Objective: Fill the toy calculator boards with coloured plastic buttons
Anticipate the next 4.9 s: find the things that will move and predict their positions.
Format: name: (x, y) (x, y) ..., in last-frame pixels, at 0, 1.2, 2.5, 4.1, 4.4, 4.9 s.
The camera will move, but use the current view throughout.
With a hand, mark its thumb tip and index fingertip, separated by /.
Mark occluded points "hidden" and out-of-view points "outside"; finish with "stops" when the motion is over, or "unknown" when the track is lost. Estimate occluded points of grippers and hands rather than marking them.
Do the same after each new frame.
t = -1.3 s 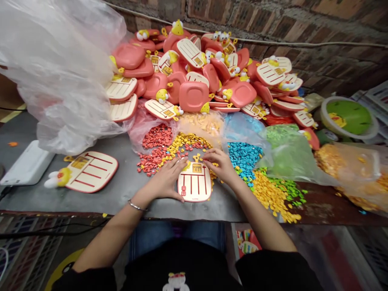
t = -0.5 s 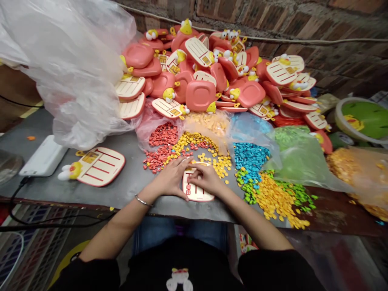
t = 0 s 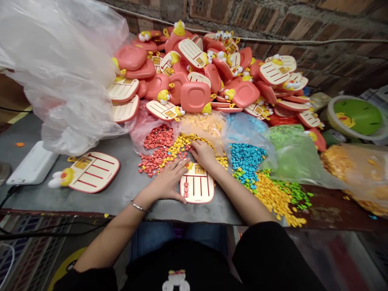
left hand: (189, 203)/(190, 173) (188, 204)/(193, 164) (188, 204)/(190, 173) stops
right hand: (192, 149)/(190, 149) (190, 177)/(186, 168) (303, 217)/(311, 213) unknown

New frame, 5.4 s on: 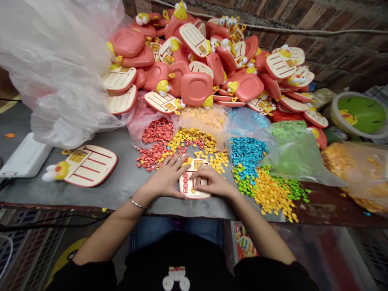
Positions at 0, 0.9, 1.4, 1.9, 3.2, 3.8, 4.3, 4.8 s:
right hand: (192, 182)/(191, 177) (206, 168)/(203, 170) (195, 173)/(191, 170) (172, 151)/(171, 153) (203, 173)/(201, 175) (249, 171)/(246, 169) (237, 162)/(233, 163) (209, 165)/(208, 169)

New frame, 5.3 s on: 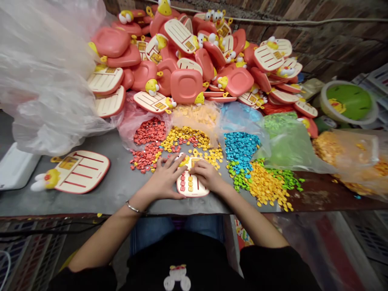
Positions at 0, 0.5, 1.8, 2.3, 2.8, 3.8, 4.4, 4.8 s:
small blue plastic button: hidden hidden (205, 162) (199, 190) (201, 187) stops
left hand: (185, 196)/(187, 168) (185, 196)/(188, 169) (185, 195)/(190, 172) (185, 195)/(191, 172) (185, 195)/(190, 172) (186, 194)/(190, 171) (185, 195)/(192, 171) (187, 196)/(195, 168)
right hand: (194, 171)/(191, 176) (234, 146)/(232, 143) (205, 164)/(203, 168) (200, 187)/(199, 182) (216, 162)/(212, 164) (205, 169)/(201, 171) (200, 180)/(197, 179) (230, 152)/(227, 149)

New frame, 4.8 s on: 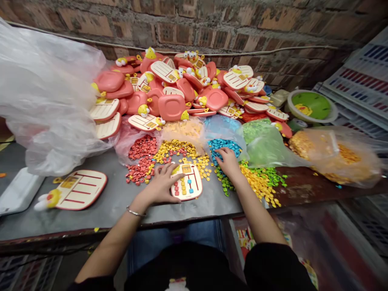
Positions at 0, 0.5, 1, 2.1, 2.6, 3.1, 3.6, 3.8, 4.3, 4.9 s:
small green plastic button: hidden hidden hidden hidden hidden hidden hidden hidden (212, 168) (195, 184)
left hand: (179, 202)/(185, 175) (184, 203)/(189, 183) (184, 201)/(184, 173) (183, 201)/(184, 175) (184, 200)/(185, 175) (184, 199)/(185, 175) (183, 198)/(184, 174) (183, 198)/(185, 175) (183, 198)/(188, 176) (182, 197)/(188, 175)
right hand: (215, 158)/(212, 156) (207, 160)/(205, 160) (195, 171)/(194, 174) (216, 164)/(213, 165) (195, 167)/(194, 169) (194, 168)/(191, 169) (190, 175)/(188, 175) (194, 179)/(191, 176) (214, 170)/(211, 171) (209, 174)/(207, 173)

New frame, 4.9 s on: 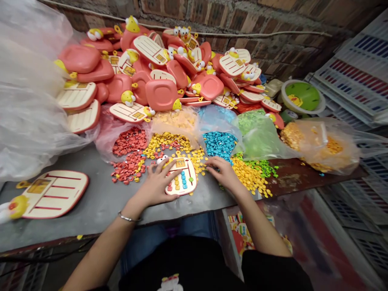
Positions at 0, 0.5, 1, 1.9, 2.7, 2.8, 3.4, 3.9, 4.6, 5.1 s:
right hand: (204, 169)/(202, 168) (196, 162)/(190, 161) (196, 171)/(191, 170) (214, 166)/(212, 167) (205, 171)/(205, 171) (205, 169)/(204, 170) (185, 162)/(185, 164) (211, 168)/(208, 169) (186, 159)/(185, 161) (205, 172)/(203, 172)

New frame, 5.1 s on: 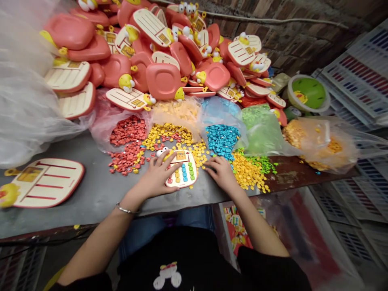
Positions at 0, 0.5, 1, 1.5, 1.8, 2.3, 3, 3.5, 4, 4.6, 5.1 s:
cream and red toy calculator board: (165, 59) (165, 59) (165, 59) (165, 59) (165, 59) (165, 59) (165, 59) (165, 59) (165, 59) (164, 62) (179, 111)
left hand: (177, 186)/(182, 164) (177, 187)/(182, 164) (178, 187)/(182, 164) (177, 187)/(182, 164) (177, 188)/(183, 164) (177, 189)/(182, 165) (176, 180)/(180, 160) (171, 168)/(172, 149) (168, 168)/(173, 156) (169, 167)/(172, 158) (145, 159)/(136, 143)
right hand: (207, 166)/(204, 166) (206, 174)/(202, 175) (199, 163)/(195, 164) (187, 152)/(187, 156) (189, 153)/(188, 152) (188, 154)/(186, 151) (190, 151)/(191, 147) unknown

